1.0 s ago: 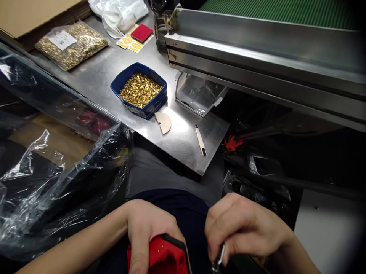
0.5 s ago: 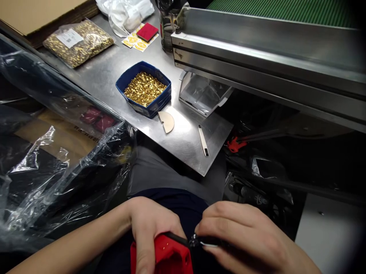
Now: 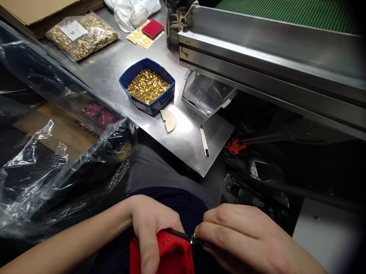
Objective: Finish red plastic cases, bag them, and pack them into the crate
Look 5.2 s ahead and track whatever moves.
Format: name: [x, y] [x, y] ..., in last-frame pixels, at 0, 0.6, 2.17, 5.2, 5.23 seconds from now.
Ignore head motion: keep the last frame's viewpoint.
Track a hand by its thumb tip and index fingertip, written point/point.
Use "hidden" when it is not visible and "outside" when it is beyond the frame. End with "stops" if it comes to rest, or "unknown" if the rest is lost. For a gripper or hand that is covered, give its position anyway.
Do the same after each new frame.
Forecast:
red plastic case with black trim: [164, 253] [164, 252] [178, 233] [173, 219] [173, 218]
silver nail clippers: [199, 241] [204, 244] [198, 217] hidden hidden
left hand: outside outside [178, 225]/[199, 214] outside/[180, 195] outside/[180, 194]
right hand: [212, 250]/[198, 242] [219, 249]/[206, 248] [201, 231]/[199, 220] unknown

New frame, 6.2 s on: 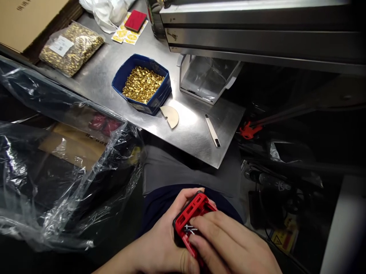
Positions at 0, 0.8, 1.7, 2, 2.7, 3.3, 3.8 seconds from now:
red plastic case with black trim: [194, 222] [190, 218] [169, 174] [168, 179] [192, 164] [185, 177] [184, 196]
silver nail clippers: [192, 229] [214, 163] [198, 127] [195, 123] stops
left hand: outside/[205, 196] [172, 204]/[193, 191] [182, 177]/[166, 160] [161, 162]/[160, 157] [174, 175]/[171, 156] [183, 191]/[171, 156] [188, 218]/[183, 164]
right hand: [202, 238]/[191, 231] [213, 165]/[215, 163] [196, 128]/[198, 130] [191, 135]/[192, 134] [215, 157]/[202, 158] [200, 167]/[188, 165] [197, 188]/[190, 194]

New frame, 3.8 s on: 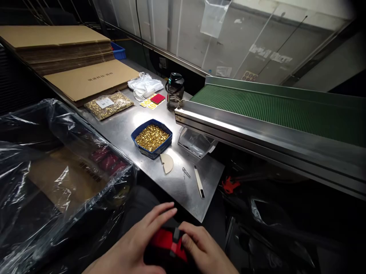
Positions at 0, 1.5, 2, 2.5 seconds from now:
red plastic case with black trim: [169, 245] [177, 242] [166, 230] [178, 210]
right hand: [181, 237]/[173, 246] [188, 230]/[181, 216] [164, 254]/[170, 230] [190, 196]/[183, 201]

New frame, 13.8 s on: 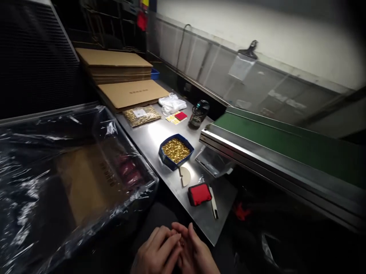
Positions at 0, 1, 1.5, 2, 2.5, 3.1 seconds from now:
left hand: [176, 248]/[184, 239] outside outside outside outside outside
right hand: [192, 222]/[175, 226] outside/[258, 273] outside outside outside outside

